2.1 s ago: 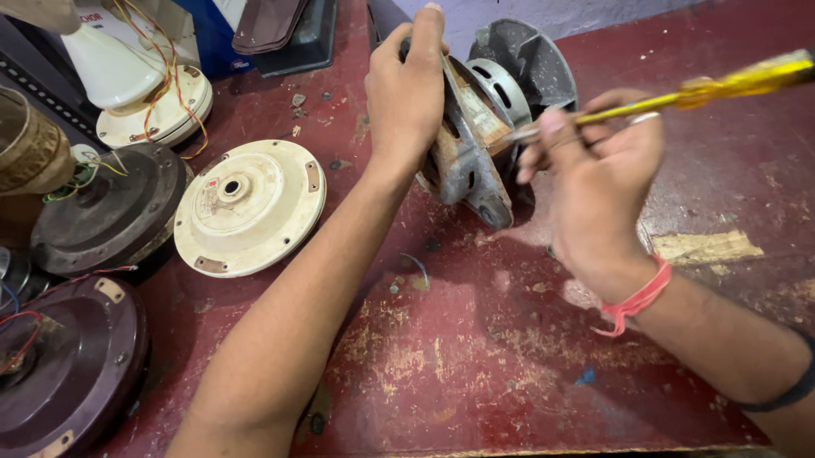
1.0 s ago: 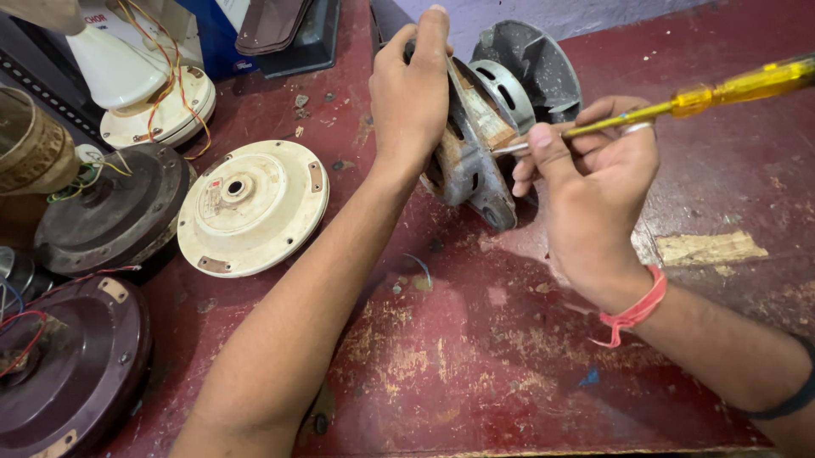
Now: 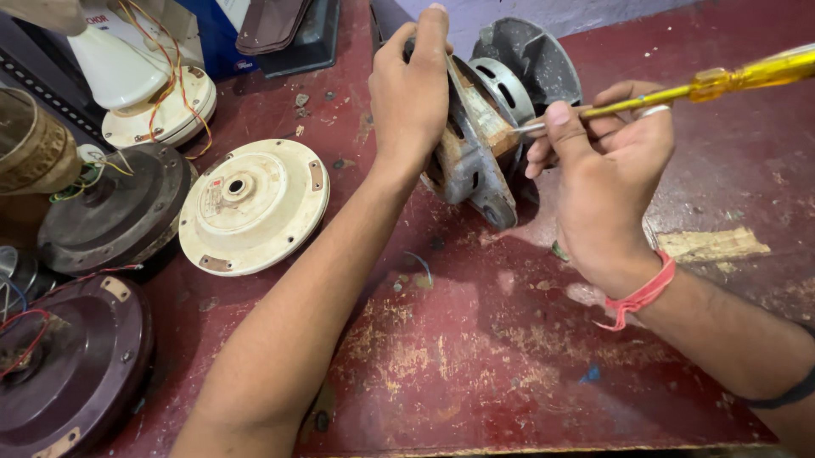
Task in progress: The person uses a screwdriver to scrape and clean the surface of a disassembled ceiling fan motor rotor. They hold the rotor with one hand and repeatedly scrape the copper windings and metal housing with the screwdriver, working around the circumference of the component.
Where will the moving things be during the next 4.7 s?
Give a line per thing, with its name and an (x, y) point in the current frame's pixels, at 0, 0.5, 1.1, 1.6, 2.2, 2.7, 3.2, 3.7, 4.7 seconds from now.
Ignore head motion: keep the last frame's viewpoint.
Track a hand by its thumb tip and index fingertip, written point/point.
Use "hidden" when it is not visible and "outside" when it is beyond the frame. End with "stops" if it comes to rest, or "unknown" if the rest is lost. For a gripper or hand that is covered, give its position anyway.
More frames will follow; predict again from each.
right hand: (550, 104)/(592, 97) (555, 105)/(593, 95) (557, 114)/(587, 105) (559, 115)/(602, 105) (566, 113)/(609, 102) (567, 112)/(607, 102) (575, 111)/(613, 103) (567, 113)/(600, 104) (555, 108)/(592, 97)

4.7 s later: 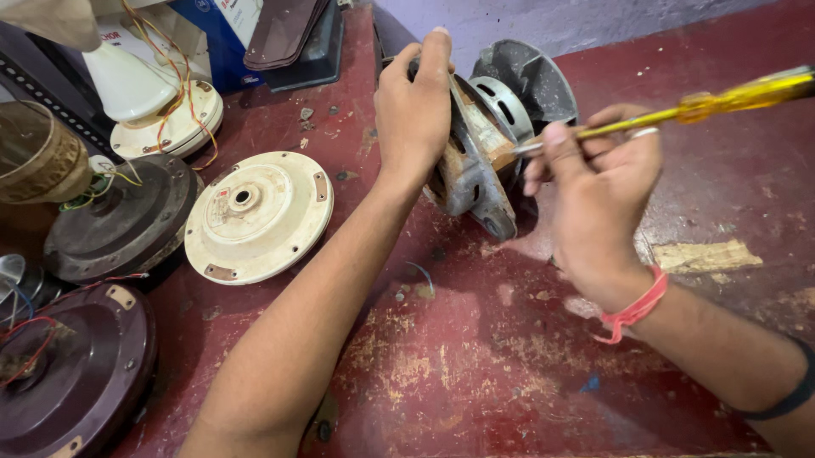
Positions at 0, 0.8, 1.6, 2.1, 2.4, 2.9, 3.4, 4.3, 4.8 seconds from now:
yellow-handled screwdriver: (688, 109) (687, 114) (722, 82) (719, 138) (651, 111) (679, 230) (626, 244) (663, 228) (640, 254)
left hand: (436, 31)/(442, 73) (434, 34)/(441, 74) (439, 37)/(444, 71) (433, 31)/(445, 72) (432, 38)/(442, 75) (435, 41)/(434, 82) (434, 42)/(435, 82) (436, 50)/(438, 88) (438, 51)/(438, 83)
right hand: (554, 125)/(588, 115) (552, 125)/(587, 119) (702, 128)/(721, 133) (700, 204)/(707, 212) (673, 145)/(664, 157) (571, 176)/(575, 162) (529, 176)/(529, 167) (537, 173)/(538, 175) (539, 183)/(545, 188)

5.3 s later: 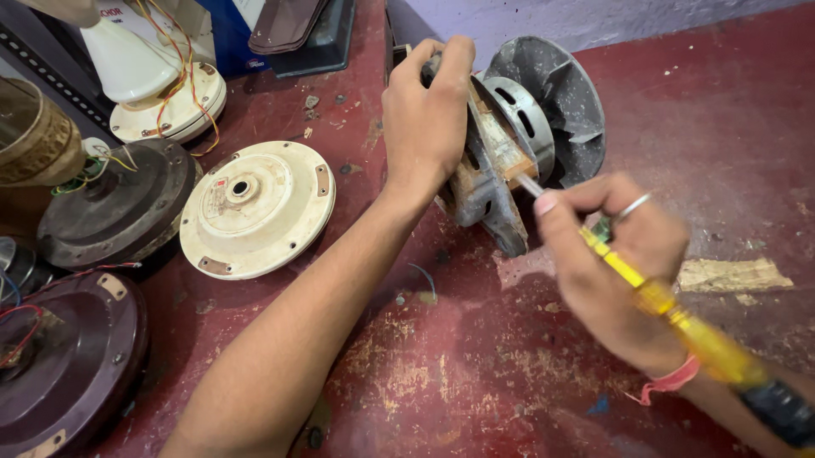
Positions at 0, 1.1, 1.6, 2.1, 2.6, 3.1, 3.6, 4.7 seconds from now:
metal fan motor with grey impeller: (513, 132) (515, 133) (518, 133) (508, 140) (503, 142) stops
yellow-handled screwdriver: (653, 295) (665, 278) (641, 269) (627, 286) (575, 306) (585, 299) (607, 292) (577, 290)
left hand: (459, 41)/(457, 75) (461, 46)/(460, 71) (462, 43)/(463, 68) (458, 39)/(464, 77) (456, 57)/(467, 87) (455, 60)/(466, 88) (455, 59)/(461, 85) (451, 54)/(464, 85)
right hand: (554, 191)/(564, 206) (538, 188)/(540, 193) (544, 181)/(549, 192) (521, 195)/(533, 196) (494, 217)/(498, 200) (496, 205)/(502, 192) (502, 204)/(505, 193) (486, 191)/(501, 195)

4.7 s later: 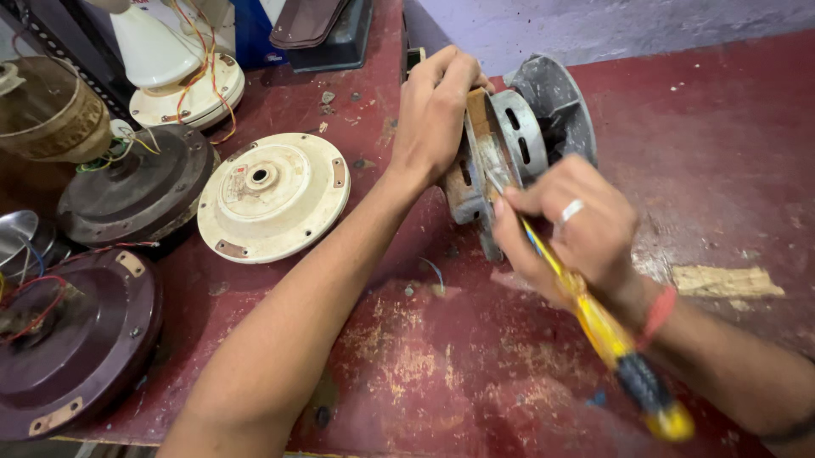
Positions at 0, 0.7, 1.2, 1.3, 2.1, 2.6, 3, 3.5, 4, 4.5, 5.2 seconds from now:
yellow-handled screwdriver: (574, 288) (570, 285) (554, 262) (565, 277) (560, 251) (567, 268) (565, 258) (576, 282) (589, 284) (563, 258) (562, 247)
right hand: (493, 192)/(508, 196) (489, 188)/(504, 190) (496, 186)/(514, 192) (494, 184)/(513, 192) (498, 178)/(514, 184) (502, 176)/(518, 181) (505, 176)/(522, 182) (515, 183)/(537, 198) (526, 190)/(545, 197) (513, 169)/(529, 178) (513, 159)/(531, 178)

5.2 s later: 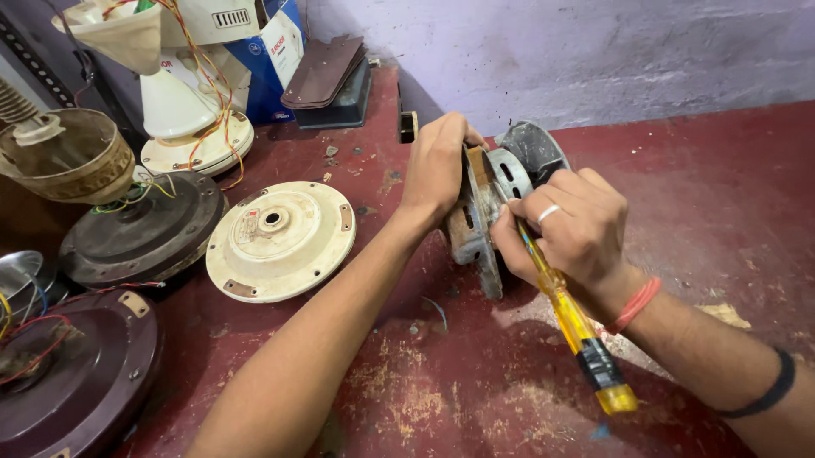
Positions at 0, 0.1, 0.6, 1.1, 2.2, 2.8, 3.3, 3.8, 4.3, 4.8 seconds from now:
yellow-handled screwdriver: (554, 284) (559, 300) (567, 303) (578, 318) (573, 315) (574, 284) (569, 277) stops
left hand: (459, 126)/(473, 147) (460, 125)/(474, 146) (474, 135)/(491, 156) (473, 127)/(491, 151) stops
right hand: (509, 209)/(524, 225) (512, 215)/(529, 233) (514, 225)/(525, 234) (515, 227)/(526, 238) (504, 232)/(517, 237) (500, 216)/(515, 223) (501, 213)/(515, 218) (501, 211)/(514, 211) stops

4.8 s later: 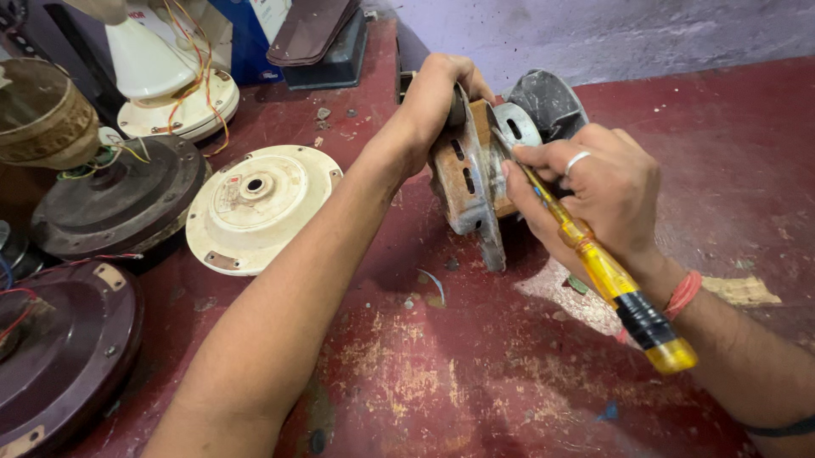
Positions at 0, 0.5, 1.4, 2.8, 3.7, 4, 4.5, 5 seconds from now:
metal fan motor with grey impeller: (499, 154) (504, 153) (509, 160) (538, 136) (551, 126) (550, 130) (554, 129) (535, 137)
yellow-handled screwdriver: (579, 237) (607, 264) (636, 199) (682, 165) (663, 156) (684, 162) (646, 136) (617, 157)
left hand: (470, 76)/(494, 105) (469, 75)/(491, 108) (480, 182)/(440, 102) (488, 42)/(499, 54) (537, 79)/(528, 37) (538, 104)/(532, 31) (552, 160)/(566, 48) (534, 137)/(534, 56)
right hand: (502, 172)/(519, 169) (524, 184)/(534, 193) (565, 225)/(619, 213) (616, 100)/(634, 145) (596, 105)/(644, 137) (641, 84)/(659, 125) (598, 111)/(641, 161) (603, 113)/(619, 147)

